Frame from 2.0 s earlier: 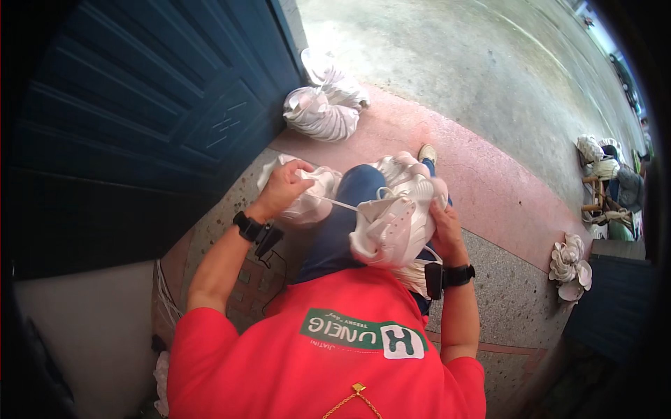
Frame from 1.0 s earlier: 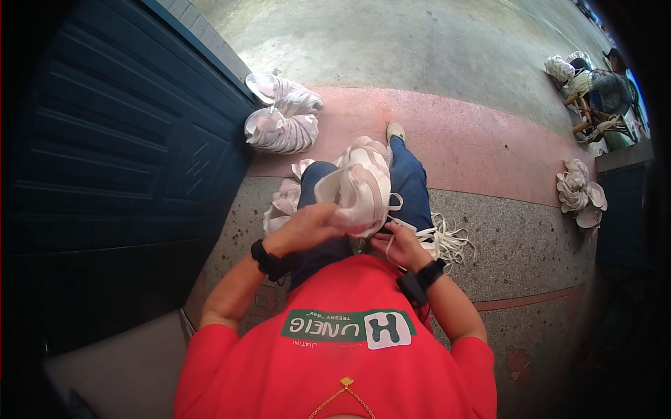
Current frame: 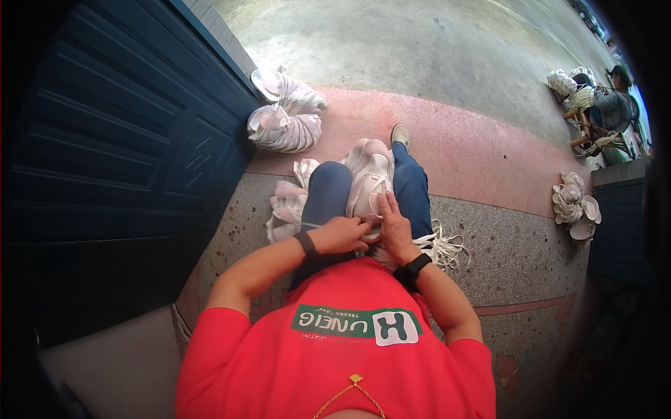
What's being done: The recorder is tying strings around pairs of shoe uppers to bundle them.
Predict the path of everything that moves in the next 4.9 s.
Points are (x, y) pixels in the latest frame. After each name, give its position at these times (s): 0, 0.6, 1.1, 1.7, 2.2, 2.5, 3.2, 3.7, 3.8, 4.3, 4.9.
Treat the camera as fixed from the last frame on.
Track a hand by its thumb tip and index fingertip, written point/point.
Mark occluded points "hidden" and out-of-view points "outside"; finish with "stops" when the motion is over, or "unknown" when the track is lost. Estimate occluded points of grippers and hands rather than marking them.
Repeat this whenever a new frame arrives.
flat white shoelace: (373, 190) (384, 210) (407, 215) (388, 179) (386, 177) (379, 173) (380, 173) (383, 179) (384, 179) (391, 174) (389, 171)
left hand: (366, 244)/(365, 230) (380, 217)/(375, 224) (380, 183)/(375, 183) (380, 179)/(371, 177) (381, 178)/(374, 176) (374, 177)/(373, 170) (359, 170)/(365, 165) (259, 131)/(262, 130) (325, 144)/(323, 148) (231, 91)/(237, 91) (222, 105)/(228, 104)
right hand: (382, 217)/(383, 196) (365, 236)/(362, 238) (423, 158)/(413, 161) (395, 182)/(392, 180) (390, 178)/(391, 179) (386, 177)/(383, 174) (391, 180)/(394, 171) (437, 205)/(433, 202) (436, 203)/(431, 200) (533, 225)/(528, 218) (566, 200)/(565, 187)

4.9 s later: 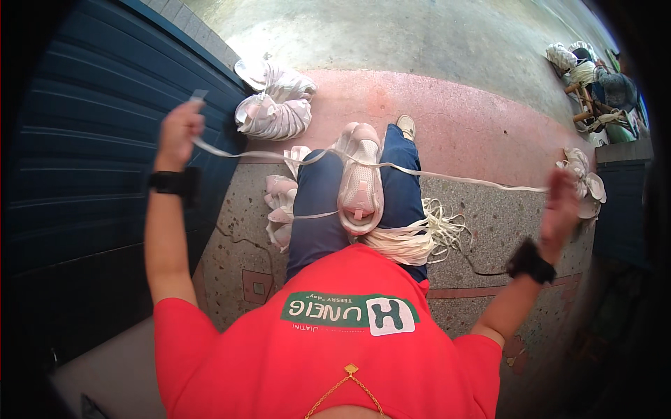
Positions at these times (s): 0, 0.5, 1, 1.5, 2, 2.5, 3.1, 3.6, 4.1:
left hand: (193, 108)/(200, 106) (372, 163)/(374, 169) (368, 160)/(371, 162) (347, 163)/(344, 167) (354, 165)/(349, 167) (352, 175)/(347, 168) (350, 174)/(348, 169) (343, 177)/(347, 175) (350, 177)/(352, 171)
right hand: (570, 187)/(569, 174) (384, 175)/(387, 176) (381, 169)/(386, 169) (382, 177)/(381, 174) (382, 178)/(380, 174) (373, 179)/(372, 176) (356, 174)/(362, 175) stops

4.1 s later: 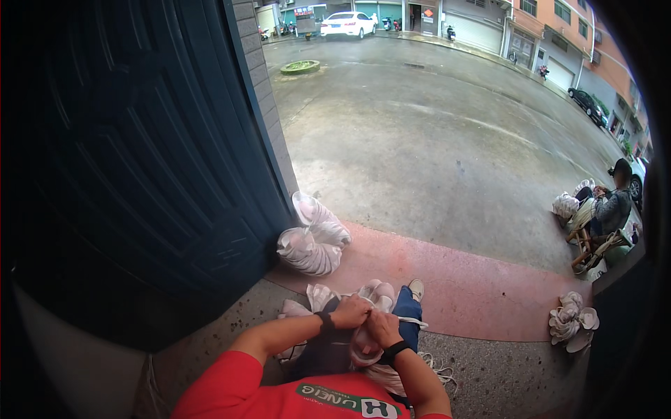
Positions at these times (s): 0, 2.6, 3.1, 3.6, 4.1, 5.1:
flat white shoelace: (374, 307) (419, 299) (415, 304) (412, 309) (394, 328) (404, 308)
left hand: (367, 316)/(368, 313) (396, 317)/(404, 312) (369, 300)/(367, 300) (388, 317)/(390, 317) (392, 318)/(390, 317) (362, 309)/(363, 308)
right hand: (369, 319)/(374, 320) (574, 222)/(568, 221) unknown

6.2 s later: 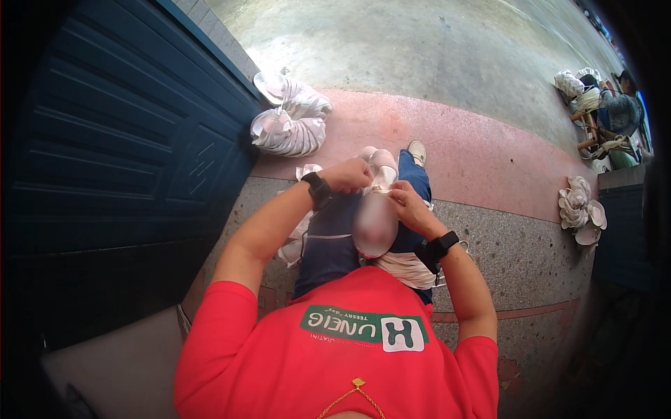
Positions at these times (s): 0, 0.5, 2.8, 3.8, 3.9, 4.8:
flat white shoelace: (382, 191) (383, 194) (410, 186) (378, 194) stops
left hand: (374, 185)/(369, 190) (385, 184)/(378, 187) (346, 195)/(347, 192) (207, 127)/(213, 125) (226, 128)/(231, 126) (357, 192)/(356, 194)
right hand: (386, 203)/(386, 201) (378, 214)/(380, 215) unknown

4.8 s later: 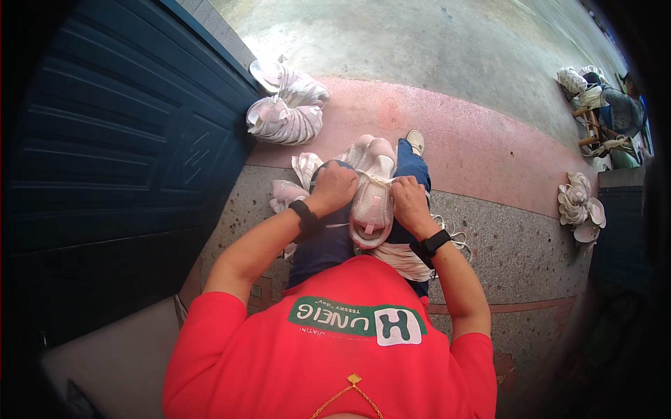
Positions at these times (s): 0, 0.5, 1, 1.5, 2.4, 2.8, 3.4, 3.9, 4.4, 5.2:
flat white shoelace: (375, 180) (378, 183) (379, 183) (377, 185) (383, 187) (385, 177) (433, 202) (387, 194) (375, 187) (365, 183)
left hand: (354, 182)/(353, 184) (359, 183)/(356, 184) (365, 191)/(358, 189) (356, 193)/(357, 189) (375, 188)/(371, 184) (378, 177)/(380, 168) (392, 179)/(392, 178) (362, 191)/(362, 189) (352, 194)/(350, 191) (353, 182)/(351, 183)
right hand: (395, 197)/(393, 193) (392, 194)/(396, 194) (389, 202)/(394, 201) (392, 202)/(391, 198) (384, 204)/(382, 195) (380, 204)/(379, 200) unknown

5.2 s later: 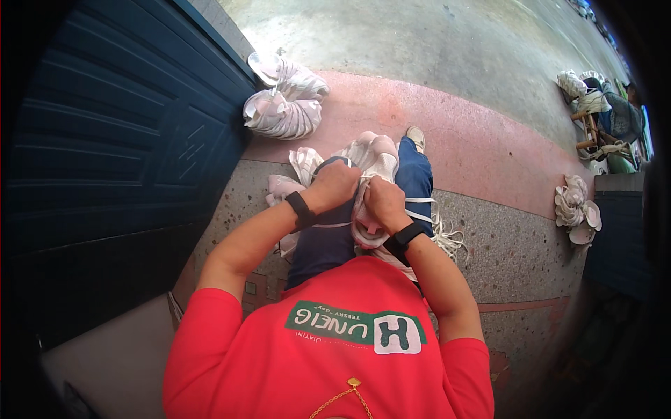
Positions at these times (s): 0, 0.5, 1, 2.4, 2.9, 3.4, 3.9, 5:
flat white shoelace: (367, 180) (386, 182) (421, 173) (378, 190) (381, 187) (378, 187) (392, 187) (380, 185)
left hand: (355, 178)/(353, 180) (354, 170)/(350, 171) (393, 189)/(397, 192) (353, 189)/(351, 192) (364, 186)/(357, 188) (363, 196)/(360, 192) (386, 185)/(383, 180) (361, 183)/(368, 171)
right hand: (367, 188)/(373, 188) (632, 212)/(623, 241) unknown

